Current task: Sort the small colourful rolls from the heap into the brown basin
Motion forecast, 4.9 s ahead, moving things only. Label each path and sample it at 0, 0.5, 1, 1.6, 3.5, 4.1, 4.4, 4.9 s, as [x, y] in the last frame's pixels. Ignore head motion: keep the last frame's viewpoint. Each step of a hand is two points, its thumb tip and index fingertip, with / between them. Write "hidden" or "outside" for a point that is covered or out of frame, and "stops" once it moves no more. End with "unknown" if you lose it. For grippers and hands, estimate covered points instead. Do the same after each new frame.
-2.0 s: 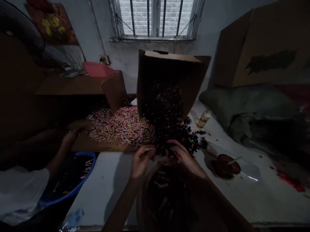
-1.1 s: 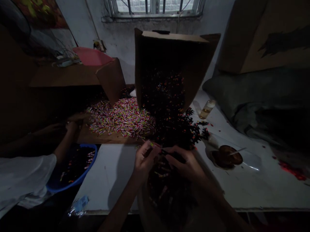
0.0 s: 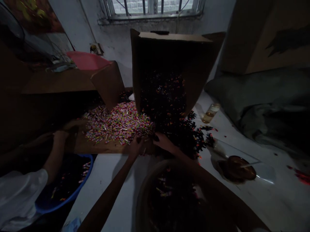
handful of colourful rolls: [139, 139] [155, 152] [148, 160] [142, 170] hidden hidden hidden hidden
left hand: [144, 138]/[145, 138] [163, 150]/[163, 150] [162, 157]/[161, 158] [159, 167]/[157, 166] unknown
right hand: [153, 141]/[150, 136] [167, 161]/[165, 151] [165, 168]/[162, 162] [163, 177]/[159, 170] unknown

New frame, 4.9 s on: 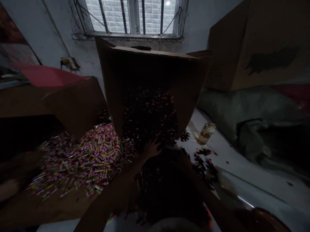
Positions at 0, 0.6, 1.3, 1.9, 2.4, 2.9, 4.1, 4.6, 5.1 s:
left hand: [162, 149]/[162, 143] [126, 162]/[124, 154] [118, 157]/[115, 152] [129, 164]/[129, 158] [138, 172]/[139, 170] [134, 175]/[134, 176] outside outside outside
right hand: [171, 159]/[172, 150] [177, 163]/[175, 158] [173, 189]/[173, 183] [175, 185]/[175, 185] [189, 208]/[189, 204] [195, 210]/[183, 215] outside outside outside

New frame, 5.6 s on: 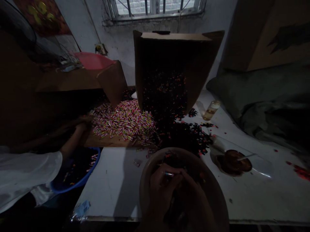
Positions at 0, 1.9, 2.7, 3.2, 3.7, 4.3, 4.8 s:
handful of colourful rolls: hidden hidden hidden [152, 142] [165, 141] [167, 148] [166, 152]
handful of black tubes with coloured tips: hidden hidden hidden [187, 136] [193, 145] [197, 156] [192, 166]
left hand: [180, 174]/[180, 175] [148, 161]/[152, 156] [145, 146]/[144, 146] [157, 136]/[155, 137] [176, 141]/[171, 139] [177, 149]/[176, 147] [177, 153]/[177, 152]
right hand: [182, 175]/[175, 171] [179, 137]/[180, 136] [181, 132]/[183, 134] [183, 130]/[180, 132] [181, 142]/[180, 145] [186, 152]/[181, 158] [183, 163]/[180, 158]

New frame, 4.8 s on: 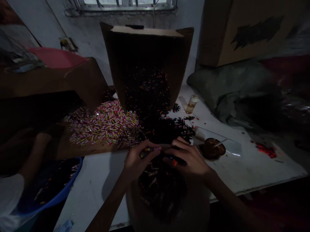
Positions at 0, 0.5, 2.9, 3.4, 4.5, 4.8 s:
handful of colourful rolls: [148, 151] [148, 152] [150, 160] [153, 162] [155, 168] [157, 169]
handful of black tubes with coloured tips: [173, 161] [173, 161] [177, 146] [180, 146] [181, 153] [179, 152]
left hand: [158, 150]/[158, 149] [159, 151]/[159, 150] [158, 153]/[158, 159] [165, 160]/[166, 158] [165, 165]/[165, 169] [166, 166]/[166, 170]
right hand: [164, 160]/[162, 155] [167, 157]/[164, 152] [176, 134]/[179, 142] [179, 132]/[182, 143] [181, 137]/[185, 150] [180, 137]/[181, 148]

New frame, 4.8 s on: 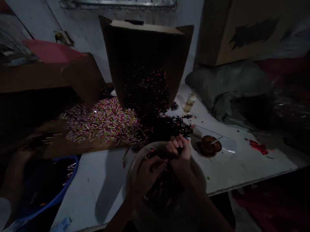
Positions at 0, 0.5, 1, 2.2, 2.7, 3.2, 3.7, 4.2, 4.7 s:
handful of black tubes with coloured tips: hidden hidden hidden [163, 126] [164, 140] [167, 140] [168, 141] [166, 144] [163, 147]
left hand: [165, 162]/[165, 166] [142, 161]/[145, 161] [139, 165]/[141, 163] [142, 152]/[143, 153] [146, 139]/[146, 139] [151, 138]/[150, 137] [154, 143]/[152, 142] [153, 143]/[152, 144] [152, 144]/[152, 145]
right hand: [179, 134]/[180, 144] [155, 135]/[156, 121] [155, 132]/[152, 122] [162, 118]/[162, 119] [160, 129]/[156, 135] [153, 145]/[154, 141] [155, 144]/[154, 139] [156, 148]/[159, 148] [157, 147]/[162, 150]

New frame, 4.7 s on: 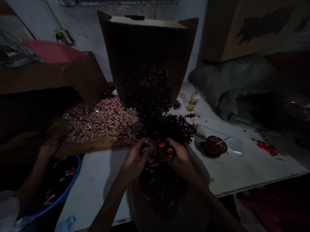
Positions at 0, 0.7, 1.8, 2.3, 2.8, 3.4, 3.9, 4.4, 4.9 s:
handful of black tubes with coloured tips: [166, 150] [168, 151] hidden [185, 151] [181, 151] [175, 152] [176, 153] [172, 156] [172, 159]
handful of colourful rolls: hidden hidden hidden hidden [123, 154] [150, 149] [148, 145] [146, 145] [145, 141]
left hand: [154, 147]/[154, 147] [155, 149]/[155, 150] [154, 148]/[153, 146] [132, 161]/[132, 152] [128, 152]/[128, 152] [154, 144]/[153, 144] [156, 144]/[151, 143] [157, 145]/[152, 144] [156, 144]/[152, 146]

